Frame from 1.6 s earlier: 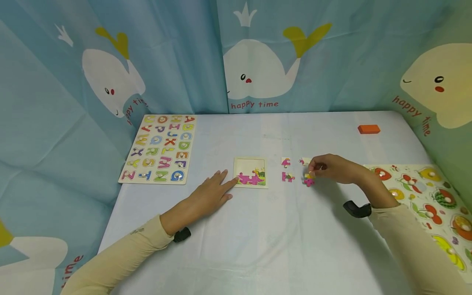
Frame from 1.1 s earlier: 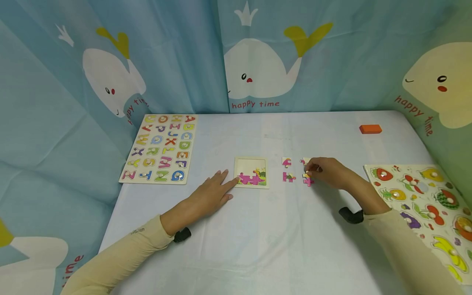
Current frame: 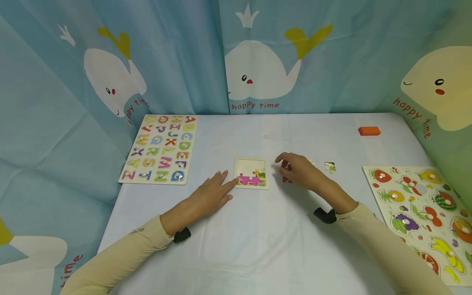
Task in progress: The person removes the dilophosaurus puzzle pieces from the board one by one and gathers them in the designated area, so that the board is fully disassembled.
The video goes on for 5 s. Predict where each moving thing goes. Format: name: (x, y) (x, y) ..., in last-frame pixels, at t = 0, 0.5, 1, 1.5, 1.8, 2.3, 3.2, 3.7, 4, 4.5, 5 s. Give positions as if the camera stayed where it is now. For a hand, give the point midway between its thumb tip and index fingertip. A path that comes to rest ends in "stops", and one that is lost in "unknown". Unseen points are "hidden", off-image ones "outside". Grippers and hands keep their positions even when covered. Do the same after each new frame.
yellow and green jigsaw piece: (260, 173) (259, 173) (259, 173) (259, 173) (259, 174) (259, 174) (262, 173) (291, 159) (318, 161) (331, 180) (330, 182)
right hand: (287, 167) (271, 173) (271, 174) (271, 173) (271, 174) (271, 177) (274, 174) (304, 161) (332, 162) (346, 179) (342, 181)

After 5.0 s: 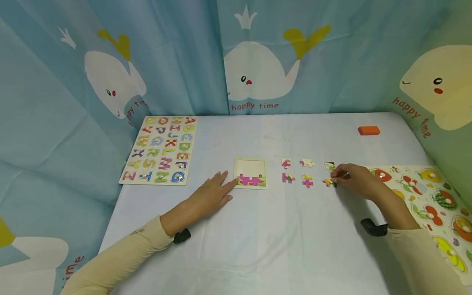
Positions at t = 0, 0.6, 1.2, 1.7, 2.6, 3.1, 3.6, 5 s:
pink jigsaw corner piece with light green: (243, 180) (243, 180) (242, 180) (242, 180) (242, 178) (251, 173) (284, 181) (289, 199)
right hand: (341, 180) (307, 166) (255, 177) (252, 179) (252, 177) (263, 169) (295, 179) (285, 180)

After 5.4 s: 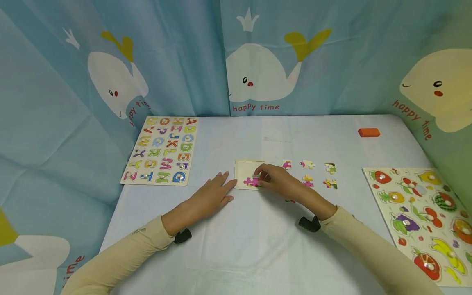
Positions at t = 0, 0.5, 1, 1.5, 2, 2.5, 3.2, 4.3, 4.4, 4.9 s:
mostly pink jigsaw edge piece: (251, 182) (251, 182) (251, 182) (251, 182) (251, 181) (255, 178) (308, 192) (310, 200) stops
right hand: (266, 180) (264, 182) (265, 183) (266, 183) (265, 183) (269, 178) (321, 191) (315, 191) (312, 187) (278, 175)

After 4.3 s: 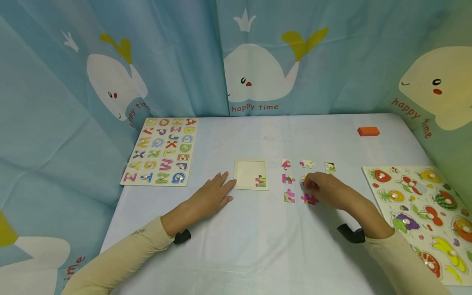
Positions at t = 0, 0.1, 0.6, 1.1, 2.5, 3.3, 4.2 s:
pink and green jigsaw corner piece: (260, 182) (260, 182) (260, 182) (260, 181) (260, 180) (314, 186) hidden
right hand: (314, 191) (311, 186) (277, 174) (269, 180) (271, 178) (330, 184) unknown

